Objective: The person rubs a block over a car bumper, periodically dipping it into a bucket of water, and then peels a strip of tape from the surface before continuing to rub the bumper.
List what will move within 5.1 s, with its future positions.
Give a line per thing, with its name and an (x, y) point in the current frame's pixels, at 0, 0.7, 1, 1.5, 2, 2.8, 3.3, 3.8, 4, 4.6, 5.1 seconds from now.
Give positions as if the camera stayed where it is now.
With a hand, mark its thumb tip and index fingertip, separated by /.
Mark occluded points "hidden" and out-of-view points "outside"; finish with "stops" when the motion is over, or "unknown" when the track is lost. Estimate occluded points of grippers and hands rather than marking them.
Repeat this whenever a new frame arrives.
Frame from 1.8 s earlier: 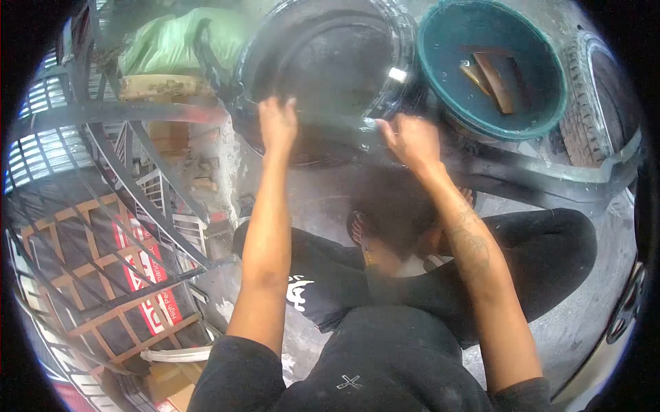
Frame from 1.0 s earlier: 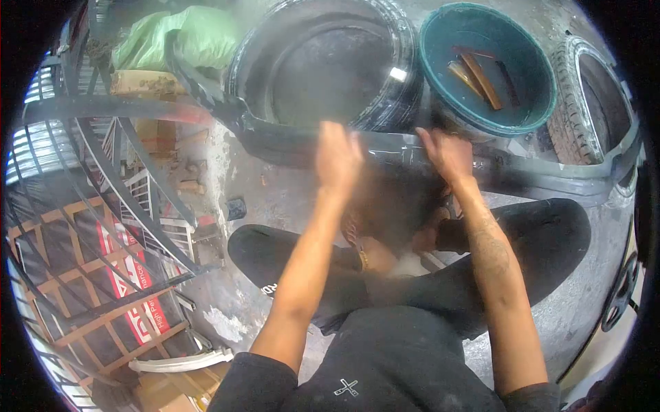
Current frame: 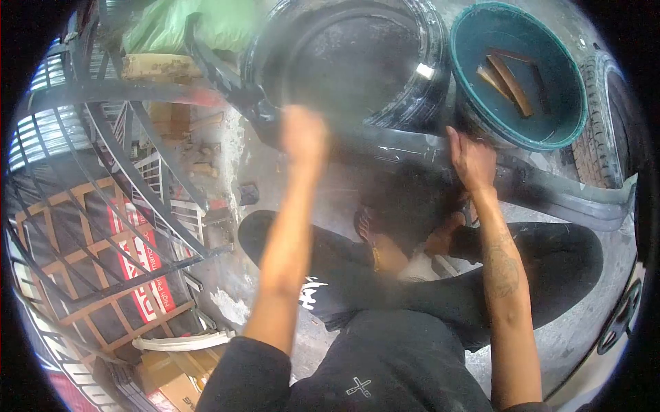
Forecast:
dark carbon-fibre car bumper lip: (438, 159) (436, 158) (439, 158) (439, 159) (442, 159) (489, 161) (434, 143) (436, 143) (433, 139) (491, 166) (492, 165)
small dark sanding block: hidden (268, 108) (276, 111) hidden hidden hidden hidden hidden hidden hidden (405, 130)
left hand: (322, 116)/(312, 119) (295, 110)/(284, 110) (298, 112)/(285, 112) (393, 131)/(383, 132) (326, 114)/(315, 114) (321, 96)/(308, 98) (373, 107)/(360, 105) (330, 95)/(321, 98) (384, 115)/(372, 109) (346, 105)/(336, 106) (411, 132)/(397, 125)
right hand: (449, 131)/(460, 145) (450, 131)/(462, 146) (449, 134)/(461, 149) (448, 132)/(459, 148) (446, 133)/(458, 147) (437, 108)/(446, 129) (436, 109)/(446, 132) (438, 109)/(447, 130) (437, 107)/(442, 131) (439, 109)/(448, 133) (438, 109)/(446, 134)

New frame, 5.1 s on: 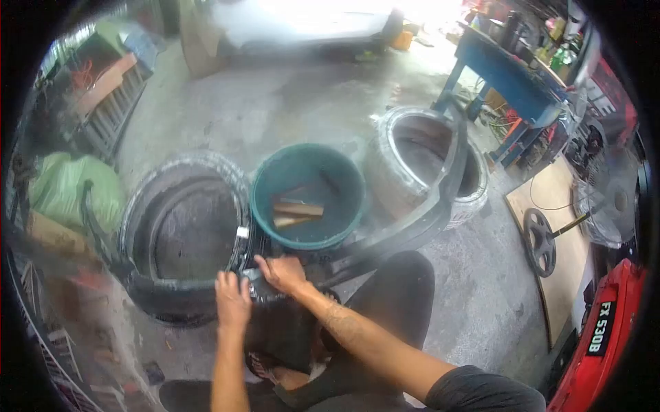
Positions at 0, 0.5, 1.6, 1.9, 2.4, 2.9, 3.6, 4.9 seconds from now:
dark carbon-fibre car bumper lip: (311, 272) (261, 283) (258, 283) (260, 284) (285, 294) (296, 296) (227, 317) (188, 333)
small dark sanding block: (240, 280) (179, 283) hidden hidden (154, 303) (197, 300) (161, 307) (142, 299)
left hand: (244, 280)/(234, 279) (187, 280)/(178, 281) (209, 277)/(199, 276) (233, 274)/(224, 274) (158, 297)/(148, 297) (204, 300)/(194, 296) (165, 302)/(157, 301) (144, 292)/(139, 292)
right hand: (256, 256)/(272, 270) (256, 257)/(271, 269) (256, 259)/(272, 269) (258, 258)/(274, 268) (284, 264)/(301, 272) (338, 245)/(357, 248) (297, 224)/(304, 224) (203, 333)/(187, 304)

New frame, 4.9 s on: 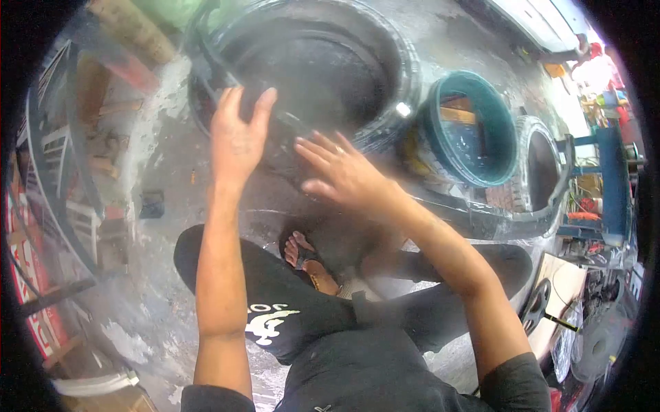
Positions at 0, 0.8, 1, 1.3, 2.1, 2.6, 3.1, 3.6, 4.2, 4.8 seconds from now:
dark carbon-fibre car bumper lip: (423, 204) (320, 166) (306, 159) (287, 154) (287, 154) (287, 154) (287, 154) (287, 154) (454, 217) (463, 234)
small dark sanding block: (250, 103) (233, 96) (220, 96) (199, 97) (177, 103) (165, 105) (184, 100) (193, 95) (215, 99) (335, 155)
thin strip of tape: (292, 122) (289, 123) (281, 116) (279, 118) (256, 105) (253, 106) (387, 95) (407, 96) (386, 132) (365, 170)
left hand: (270, 94)/(246, 92) (250, 86)/(227, 88) (238, 83)/(219, 88) (214, 83)/(195, 92) (174, 85)/(174, 94) (144, 94)/(159, 89) (167, 84)/(175, 83) (179, 79)/(185, 76) (216, 82)/(204, 89) (349, 157)/(333, 143)
right hand: (306, 191)/(302, 144) (310, 143)/(308, 134) (288, 119)/(288, 114) (294, 126)/(290, 124) (266, 111)/(266, 108) (258, 106)/(256, 101) (391, 92)/(388, 91) (399, 97)/(406, 86) (375, 186)/(385, 206) (558, 235)/(553, 233)

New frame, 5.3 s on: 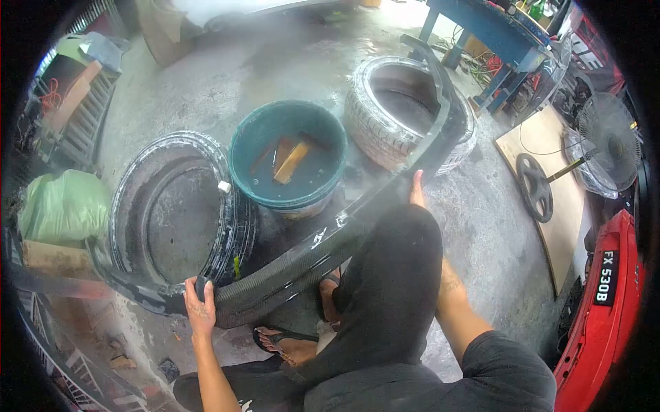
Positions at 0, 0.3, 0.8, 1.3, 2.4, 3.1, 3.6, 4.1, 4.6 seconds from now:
dark carbon-fibre car bumper lip: (325, 247) (311, 226) (276, 241) (302, 256) (254, 249) (294, 256) (293, 279) (305, 216) (310, 217)
small dark sanding block: (201, 288) (213, 272) (223, 265) (223, 270) (218, 265) (220, 266) (244, 253) hidden hidden
left hand: (207, 284)/(197, 280) (220, 266)/(209, 262) (219, 255)/(221, 256) (217, 259)/(222, 258) (215, 258)/(219, 256) (217, 258)/(220, 257) (252, 249)/(244, 246) (286, 241)/(280, 232) (276, 254)/(270, 245)
right hand: (419, 172)/(398, 175) (422, 135)/(408, 139) (418, 137)/(423, 143) (355, 194)/(357, 175) (261, 286)/(249, 262) (271, 293)/(273, 259) (327, 226)/(311, 226) (323, 227)/(310, 226) (325, 225)/(316, 224)

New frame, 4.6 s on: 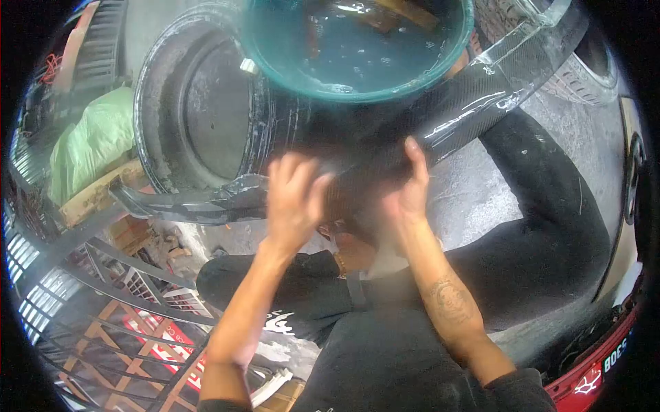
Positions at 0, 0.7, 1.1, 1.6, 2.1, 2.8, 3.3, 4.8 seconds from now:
dark carbon-fibre car bumper lip: (387, 149) (382, 151) (388, 148) (377, 155) (358, 178) (360, 176) stops
small dark sanding block: hidden hidden hidden hidden (222, 215) (307, 190) hidden (256, 175)
left hand: (325, 179)/(317, 163) (335, 166)/(324, 158) (366, 146)/(355, 139) (311, 181)/(304, 177) (225, 211)/(219, 203) (310, 183)/(299, 187) (305, 182)/(292, 186) (263, 174)/(250, 176)
right hand: (413, 139)/(398, 129) (411, 139)/(398, 129) (410, 142)/(393, 131) (412, 139)/(397, 128) (446, 128)/(430, 114) stops

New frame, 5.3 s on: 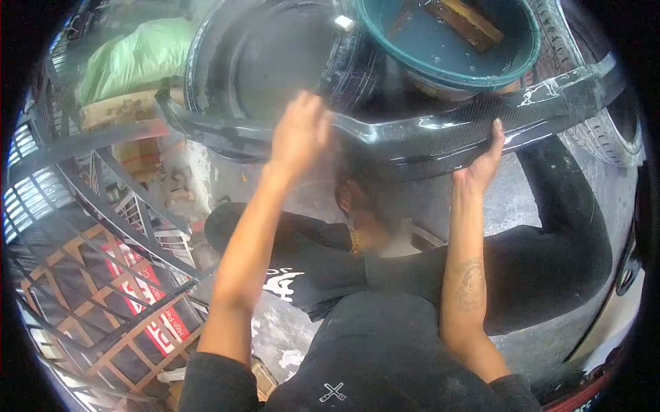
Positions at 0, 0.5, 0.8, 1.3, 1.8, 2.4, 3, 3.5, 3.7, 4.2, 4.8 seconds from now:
dark carbon-fibre car bumper lip: (415, 144) (415, 145) (414, 143) (416, 145) (415, 144) (413, 143) (415, 146) (416, 144) (425, 142) (431, 137) (422, 140)
small dark sanding block: (325, 113) (326, 114) (327, 115) hidden hidden hidden hidden (319, 104) (383, 21) (374, 76) (364, 130)
left hand: (332, 112)/(319, 110) (341, 121)/(330, 117) (336, 116)/(324, 112) (336, 118)/(324, 114) (357, 128)/(345, 123) (333, 110)/(321, 108) (339, 113)/(327, 113) (329, 106)/(312, 102) (407, 34)/(388, 8) (457, 30)/(447, 24) (372, 130)/(356, 127)

